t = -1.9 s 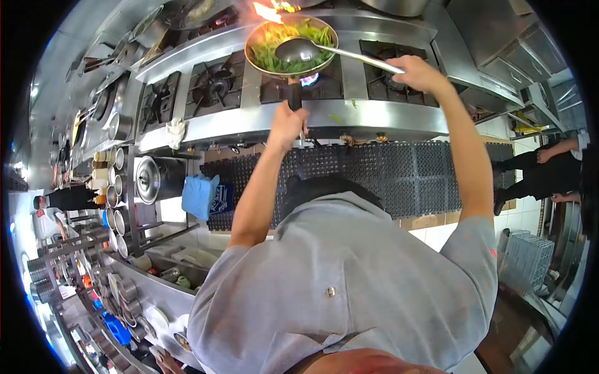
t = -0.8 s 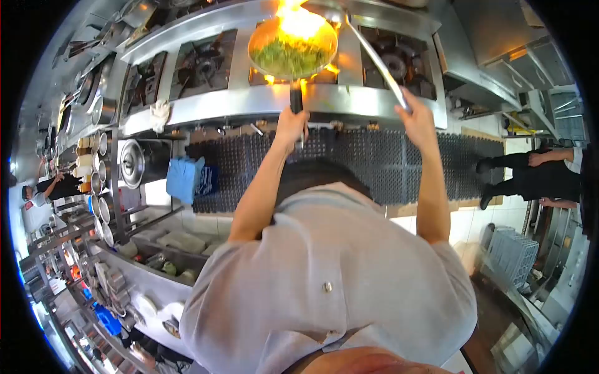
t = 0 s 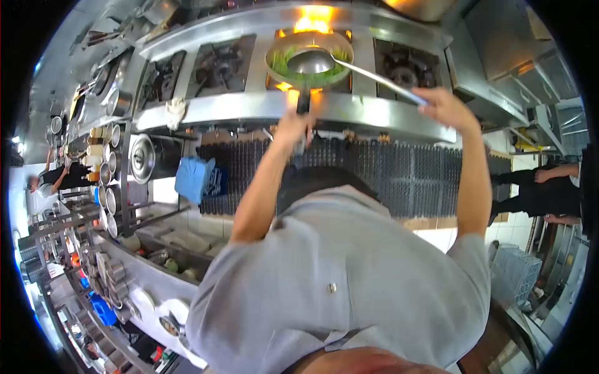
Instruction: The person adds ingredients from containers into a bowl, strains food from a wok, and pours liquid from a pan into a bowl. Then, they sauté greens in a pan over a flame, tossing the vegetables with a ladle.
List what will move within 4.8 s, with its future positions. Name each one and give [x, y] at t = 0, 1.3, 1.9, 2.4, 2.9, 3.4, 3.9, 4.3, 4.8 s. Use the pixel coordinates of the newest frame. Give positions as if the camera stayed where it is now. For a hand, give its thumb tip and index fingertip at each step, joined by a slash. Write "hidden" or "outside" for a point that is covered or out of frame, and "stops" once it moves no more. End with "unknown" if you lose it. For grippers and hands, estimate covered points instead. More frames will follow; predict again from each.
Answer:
black-handled frying pan with greens: [309, 60] [319, 58] [315, 48] stops
long metal ladle: [370, 75] [346, 74] [345, 70] [330, 76] [315, 91] [329, 85] [340, 81] [360, 77] [367, 70]
white cloth: [176, 112] [176, 112] [176, 112] [176, 112] [176, 112] [179, 108] [270, 113] [346, 115] [367, 137]
left hand: [311, 123]/[311, 131] [327, 129]/[322, 127] [324, 112]/[318, 111] [260, 157]/[268, 162] [193, 237]/[200, 237] [178, 109]/[167, 109] [280, 120]/[277, 105] [365, 125]/[370, 112] [367, 143]/[373, 141]
right hand: [421, 110]/[411, 90] [381, 114]/[380, 94] [357, 123]/[362, 104] [337, 113]/[343, 95] [328, 122]/[333, 125] [334, 133]/[339, 129] [354, 125]/[358, 117] [383, 115]/[382, 107] [393, 104]/[393, 98]

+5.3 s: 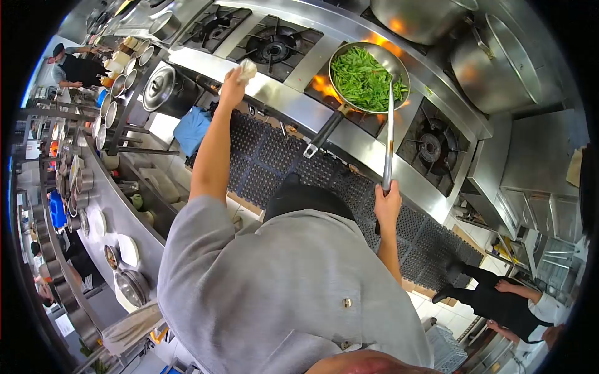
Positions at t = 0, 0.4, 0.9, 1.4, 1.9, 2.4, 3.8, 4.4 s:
black-handled frying pan with greens: [369, 78] [372, 78] [360, 89] [347, 100] [350, 97] [368, 73] [360, 92] [360, 87]
long metal ladle: [390, 145] [391, 134] [385, 143] [395, 140] [395, 149] [413, 135] [379, 143] [359, 142]
left hand: [245, 80]/[242, 73] [340, 133]/[338, 136] [325, 138]/[321, 140] [324, 165]/[319, 167] [322, 165]/[315, 173] [326, 148]/[322, 149] [326, 153]/[321, 154] [329, 155]/[325, 155]
right hand: [379, 185]/[386, 185] [355, 178]/[361, 177] [365, 196]/[372, 193] [381, 201]/[386, 202] [402, 210]/[410, 195] [427, 198]/[437, 181] [364, 201]/[380, 189] [347, 191]/[356, 190]

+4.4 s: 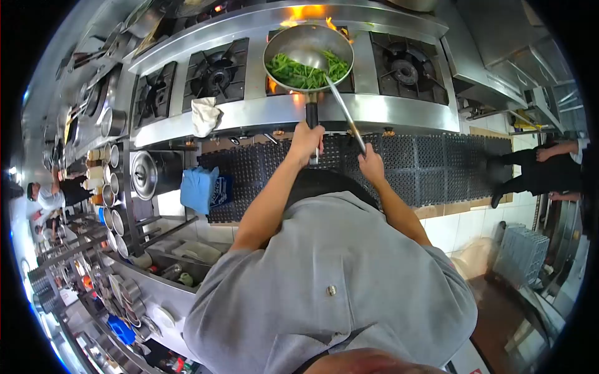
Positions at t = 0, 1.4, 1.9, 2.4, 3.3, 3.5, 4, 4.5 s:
black-handled frying pan with greens: [309, 58] [286, 51] [297, 53] [308, 72] [300, 76] [288, 76] [285, 74] [292, 64]
long metal ladle: [342, 106] outside [347, 29] [375, 78] [374, 95] [364, 97] [359, 124] [354, 107]
left hand: [323, 132]/[319, 135] [303, 130]/[304, 129] [317, 116]/[316, 119] [322, 142]/[321, 154] [320, 146]/[320, 153] [314, 134]/[314, 139] [314, 141]/[311, 143] [314, 132]/[310, 132]
right hand: [359, 154]/[366, 149] outside [367, 52]/[368, 50] [404, 112]/[394, 81] [418, 140]/[409, 112] [430, 155]/[415, 121] [411, 164]/[397, 129] [394, 165]/[389, 132]

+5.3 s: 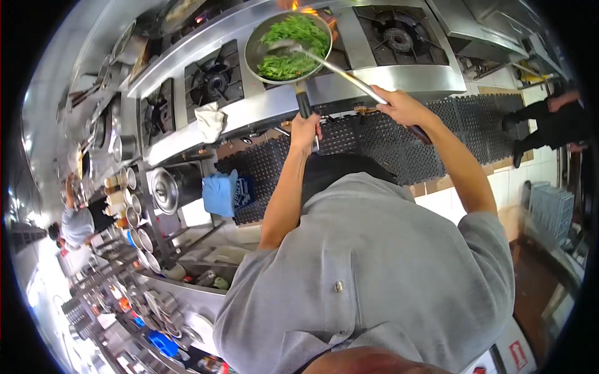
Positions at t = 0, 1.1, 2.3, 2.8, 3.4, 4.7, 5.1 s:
black-handled frying pan with greens: [288, 48] [288, 53] [289, 49] [292, 66] [269, 54] [292, 49] [293, 66]
long metal ladle: [344, 75] [348, 64] [345, 59] [361, 55] [337, 46] [347, 72] [364, 69]
left hand: [317, 128]/[317, 133] [312, 126]/[312, 133] [313, 123]/[313, 132] [307, 139]/[307, 143] [309, 134]/[304, 127] [321, 123]/[320, 125] [308, 130]/[309, 128]
right hand: [391, 112]/[383, 91] [384, 88]/[372, 70] [393, 81]/[380, 64] [408, 78]/[394, 62] [403, 75]/[385, 50] [393, 109]/[385, 91] [400, 89]/[389, 69]

